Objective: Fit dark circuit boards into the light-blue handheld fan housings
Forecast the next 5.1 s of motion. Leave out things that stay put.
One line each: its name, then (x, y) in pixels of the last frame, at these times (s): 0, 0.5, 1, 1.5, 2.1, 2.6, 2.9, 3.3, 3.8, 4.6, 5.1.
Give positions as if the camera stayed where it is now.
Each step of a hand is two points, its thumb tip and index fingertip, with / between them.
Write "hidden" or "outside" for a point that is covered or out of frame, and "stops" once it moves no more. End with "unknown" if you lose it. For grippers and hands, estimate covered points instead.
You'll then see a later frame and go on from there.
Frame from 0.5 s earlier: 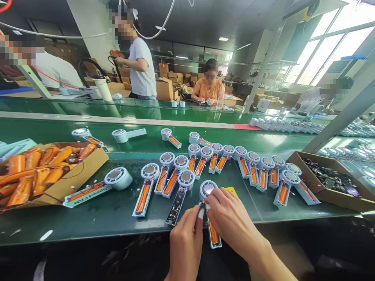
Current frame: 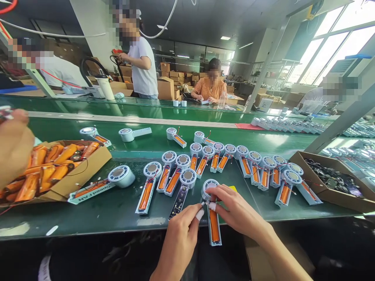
dark circuit board: (200, 209) (198, 209) (198, 211) (196, 212) (195, 214) (201, 214) (195, 214) (190, 214) (196, 214) (194, 213) (197, 212)
left hand: (198, 212)/(209, 205) (196, 210)/(203, 203) (198, 212)/(200, 209) (196, 215)/(202, 217) (196, 216)/(197, 212) (195, 222)/(201, 209) (196, 217)/(202, 209) (191, 216)/(195, 204) (187, 231)/(204, 208) (191, 219)/(193, 202) (194, 220)/(200, 205)
right hand: (213, 203)/(204, 200) (222, 204)/(216, 191) (211, 191)/(210, 188) (212, 200)/(211, 196) (210, 207)/(202, 208) (208, 207)/(202, 211) (208, 207)/(199, 205) (212, 208)/(206, 203) (211, 203)/(206, 204) (212, 204)/(202, 200) (210, 206)/(200, 204)

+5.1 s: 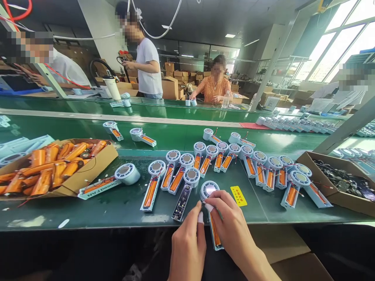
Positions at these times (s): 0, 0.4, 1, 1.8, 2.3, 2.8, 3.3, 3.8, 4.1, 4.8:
light-blue handheld fan housing: (213, 213) (213, 213) (217, 212) (212, 215) (201, 206) (207, 212) (208, 212) (202, 211) (202, 207) (209, 205)
dark circuit board: (200, 211) (202, 212) (213, 220) (235, 236) (232, 206) (221, 235) (218, 221) (219, 226) (216, 220) (213, 220)
left hand: (197, 219)/(204, 204) (198, 218)/(208, 204) (201, 214)/(208, 202) (208, 210)/(209, 201) (204, 207)/(200, 195) (202, 208)/(205, 199) (212, 215)/(207, 197) (198, 209)/(198, 200) (201, 211)/(193, 197) (204, 201)/(205, 195)
right hand: (213, 205)/(203, 204) (212, 203)/(203, 199) (213, 201)/(207, 205) (234, 204)/(224, 207) (225, 206)/(221, 198) (205, 248)/(227, 254) (219, 213)/(222, 237) (212, 229)/(212, 209) (214, 223)/(211, 200) (211, 242)/(212, 197)

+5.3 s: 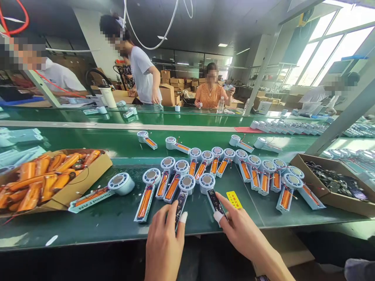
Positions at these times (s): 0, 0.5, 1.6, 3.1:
right hand: (221, 215)/(216, 194) (218, 222)/(213, 204) (211, 218)/(212, 200) (213, 218)/(213, 199)

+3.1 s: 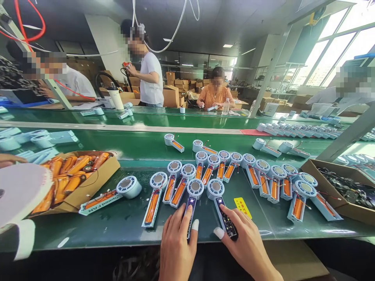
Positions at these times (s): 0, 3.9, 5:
light-blue handheld fan housing: (220, 205) (271, 147) (271, 147)
light-blue fan with circuit board: (191, 206) (263, 148) (263, 148)
light-blue handheld fan housing: (173, 143) hidden (205, 212)
right hand: (221, 227)/(221, 207) (363, 174)/(358, 170) (210, 205)/(204, 206)

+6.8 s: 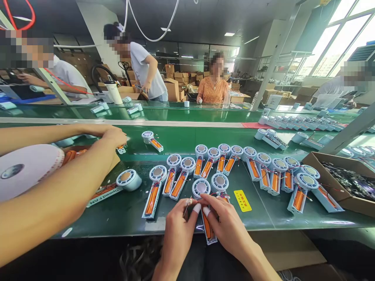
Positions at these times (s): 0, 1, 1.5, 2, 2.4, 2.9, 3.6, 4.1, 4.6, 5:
light-blue handheld fan housing: (204, 209) (203, 213) (202, 212) (201, 213) stops
dark circuit board: (187, 211) (187, 213) (192, 215) (191, 215) (192, 214) (186, 219) (184, 217) (185, 216) stops
left hand: (200, 205)/(200, 206) (188, 213)/(189, 213) (190, 217)/(196, 223) (188, 219)/(197, 219) (187, 220)/(195, 217) (185, 225)/(186, 214) (187, 216)/(190, 221) (186, 214)/(187, 234) (186, 221)/(186, 209) (186, 228)/(189, 213)
right hand: (208, 208)/(198, 197) (204, 212)/(196, 212) (204, 211)/(195, 212) (202, 209)/(191, 207) (201, 210)/(193, 205) (204, 205)/(195, 205) (194, 216)/(186, 218) (194, 222)/(184, 223) (201, 212)/(194, 214) (201, 211)/(199, 220)

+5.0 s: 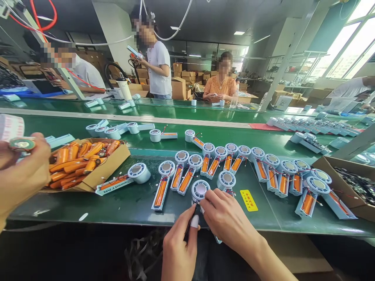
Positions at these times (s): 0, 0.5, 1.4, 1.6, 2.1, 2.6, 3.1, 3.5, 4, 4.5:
left hand: (194, 220)/(197, 207) (194, 214)/(197, 205) (190, 219)/(195, 201) (185, 225)/(202, 208) (188, 216)/(188, 204) (190, 215)/(192, 208) (188, 222)/(195, 209) (190, 221)/(198, 209) (190, 220)/(199, 212) (189, 214)/(195, 205)
right hand: (209, 206)/(206, 214) (208, 204)/(198, 203) (216, 212)/(204, 211) (209, 203)/(200, 201) (200, 205)/(195, 205) (203, 208)/(198, 211) (203, 209)/(198, 216) (204, 207)/(196, 211) (201, 209)/(192, 211) (200, 207)/(190, 206)

